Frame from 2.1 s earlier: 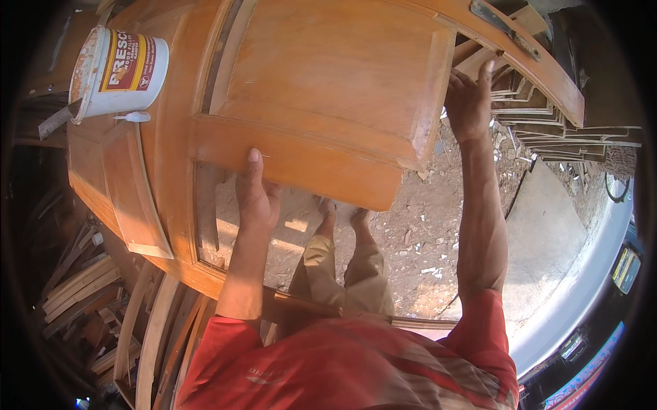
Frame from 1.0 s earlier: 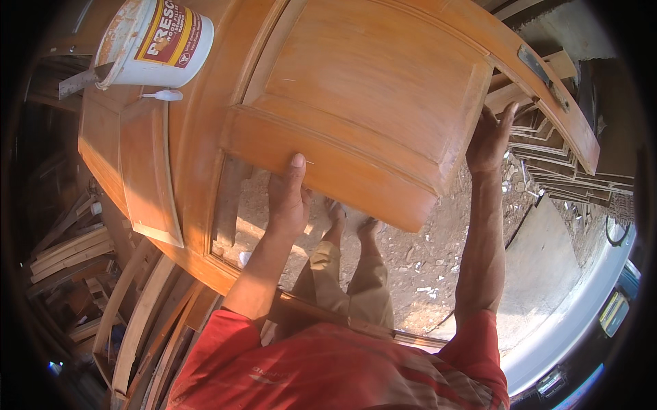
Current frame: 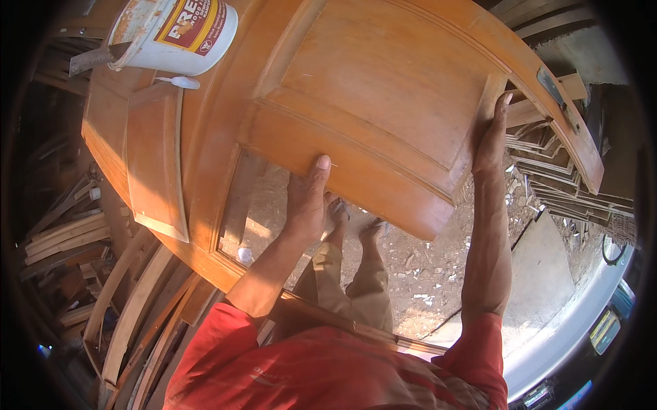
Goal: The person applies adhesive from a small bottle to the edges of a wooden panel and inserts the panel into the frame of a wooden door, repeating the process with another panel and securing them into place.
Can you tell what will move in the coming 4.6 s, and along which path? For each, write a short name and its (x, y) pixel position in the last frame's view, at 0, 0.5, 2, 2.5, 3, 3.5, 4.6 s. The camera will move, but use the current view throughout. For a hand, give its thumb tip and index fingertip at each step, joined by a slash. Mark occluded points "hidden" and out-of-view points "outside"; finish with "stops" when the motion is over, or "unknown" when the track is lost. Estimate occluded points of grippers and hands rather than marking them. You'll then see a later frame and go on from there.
varnished wooden raised panel: (156, 162) (156, 162) (156, 162) (156, 162) (178, 149) (174, 166) (428, 328)
left hand: (322, 156)/(322, 146) (322, 158)/(325, 147) (259, 267)/(263, 259) (223, 275)/(226, 268) (147, 182)/(133, 173) (141, 198)/(151, 179) (361, 354)/(385, 328)
right hand: (509, 95)/(483, 85) (518, 97)/(490, 89) (369, 311)/(384, 304) (379, 305)/(391, 299) (361, 297)/(381, 293) (238, 288)/(257, 276) (463, 381)/(468, 357)

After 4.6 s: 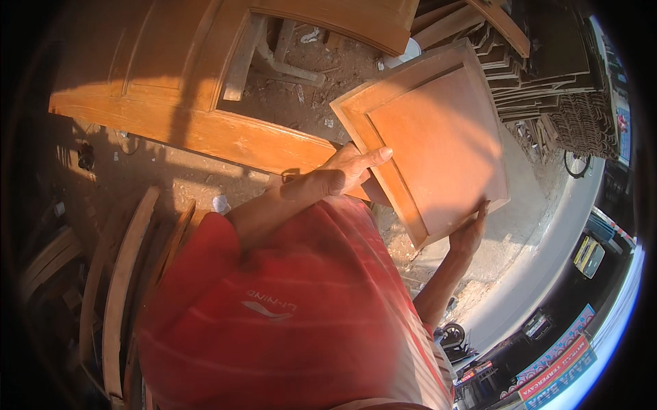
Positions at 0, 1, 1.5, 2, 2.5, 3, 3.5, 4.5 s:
left hand: (386, 147)/(394, 136) (390, 121)/(356, 110) (381, 126)/(356, 122) (377, 129)/(356, 128) (374, 130)/(355, 131) (371, 134)/(354, 136) (367, 135)/(352, 139) (380, 138)/(368, 141)
right hand: (488, 200)/(479, 185) (485, 130)/(476, 132) (477, 134)/(469, 136) (478, 133)/(471, 135) (473, 137)/(468, 140) (473, 135)/(467, 136) (474, 138)/(469, 142) (473, 136)/(470, 142)

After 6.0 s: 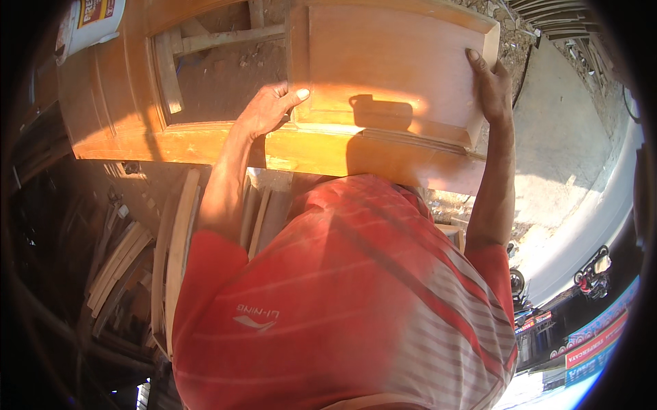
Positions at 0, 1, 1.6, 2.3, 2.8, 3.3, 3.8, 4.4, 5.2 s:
varnished wooden raised panel: (390, 70) (383, 66) (394, 72) (383, 73) (379, 70) (374, 68) (370, 67) (371, 75) (371, 67)
left hand: (307, 91)/(305, 98) (252, 93)/(245, 96) (206, 150)/(215, 145) (209, 147)/(210, 146) (209, 150)/(214, 147) (200, 149)/(210, 147) (203, 146)/(214, 143) (359, 172)/(352, 157) (426, 171)/(413, 160)
right hand: (469, 51)/(472, 60) (473, 63)/(461, 62) (480, 82)/(469, 76) (488, 85)/(469, 78) (472, 85)/(454, 76) (486, 76)/(450, 68) (439, 73)/(436, 62) (431, 67)/(420, 51) outside

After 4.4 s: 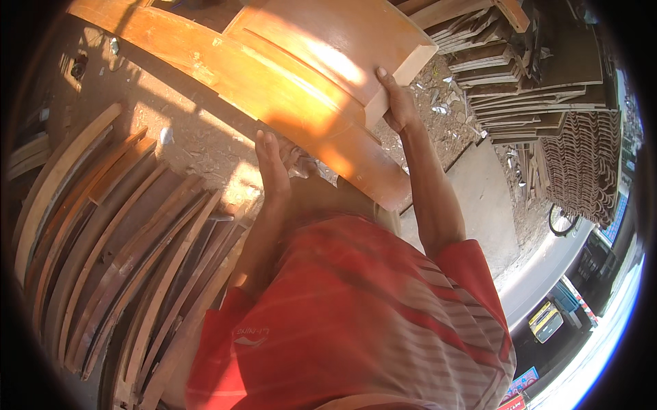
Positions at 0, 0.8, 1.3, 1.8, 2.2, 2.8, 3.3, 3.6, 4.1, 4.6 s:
left hand: (265, 132)/(263, 129) (331, 165)/(321, 157) (336, 171)/(321, 168) (411, 119)/(389, 125) (381, 165)/(332, 185) (379, 166)/(330, 176) (381, 163)/(339, 173) (392, 168)/(353, 195) (391, 173)/(353, 195) (439, 114)/(416, 113)
right hand: (380, 69)/(376, 64) (405, 17)/(411, 12) (370, 22)/(370, 27) (389, 38)/(378, 45) (398, 118)/(377, 119) (363, 96)/(350, 96) (308, 45)/(301, 42) (221, 27)/(227, 18) (222, 37)/(241, 30) (236, 9)/(250, 2)

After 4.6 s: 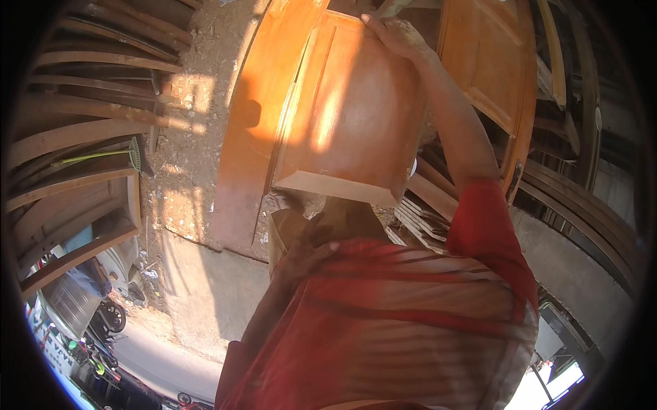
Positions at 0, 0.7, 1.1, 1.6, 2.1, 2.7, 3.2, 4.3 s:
varnished wooden raised panel: (355, 111) (355, 111) (355, 113) (342, 150) (352, 203) (376, 241) (357, 187) (339, 164)
left hand: (331, 240)/(321, 220) (360, 193)/(356, 181) (351, 199)/(347, 193) (347, 248)/(345, 232) (338, 272)/(336, 249) (315, 282)/(332, 268) (286, 243)/(301, 228) (277, 215)/(289, 212)
right hand: (362, 17)/(374, 29) (373, 1)/(373, 34) (367, 2)/(359, 31) (329, 55)/(336, 75) (396, 100)/(397, 97) (447, 246)/(437, 224) (428, 186)/(410, 169) (402, 154)/(384, 142)

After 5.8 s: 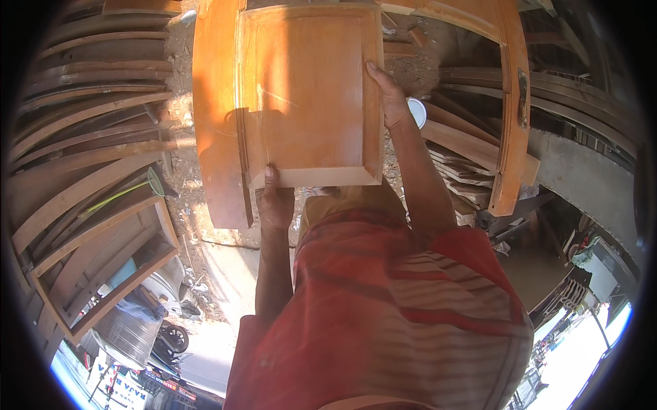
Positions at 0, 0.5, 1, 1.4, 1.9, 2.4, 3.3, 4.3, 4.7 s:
varnished wooden raised panel: (311, 94) (312, 85) (315, 88) (317, 82) (312, 73) (314, 46) (313, 46) (316, 50) (318, 52)
left hand: (284, 169)/(278, 156) (268, 159)/(274, 147) (279, 159)/(279, 152) (278, 155)/(292, 156) (285, 143)/(303, 143) (282, 119)/(300, 121) (211, 113)/(189, 110) (223, 151)/(211, 132) (224, 155)/(219, 135)
right hand: (373, 63)/(360, 61) (372, 56)/(356, 56) (373, 59)/(362, 59) (373, 67)/(359, 69) (373, 94)/(360, 91) (375, 68)/(362, 68) (405, 108)/(366, 93) (392, 119)/(374, 92) (380, 142)/(361, 110)

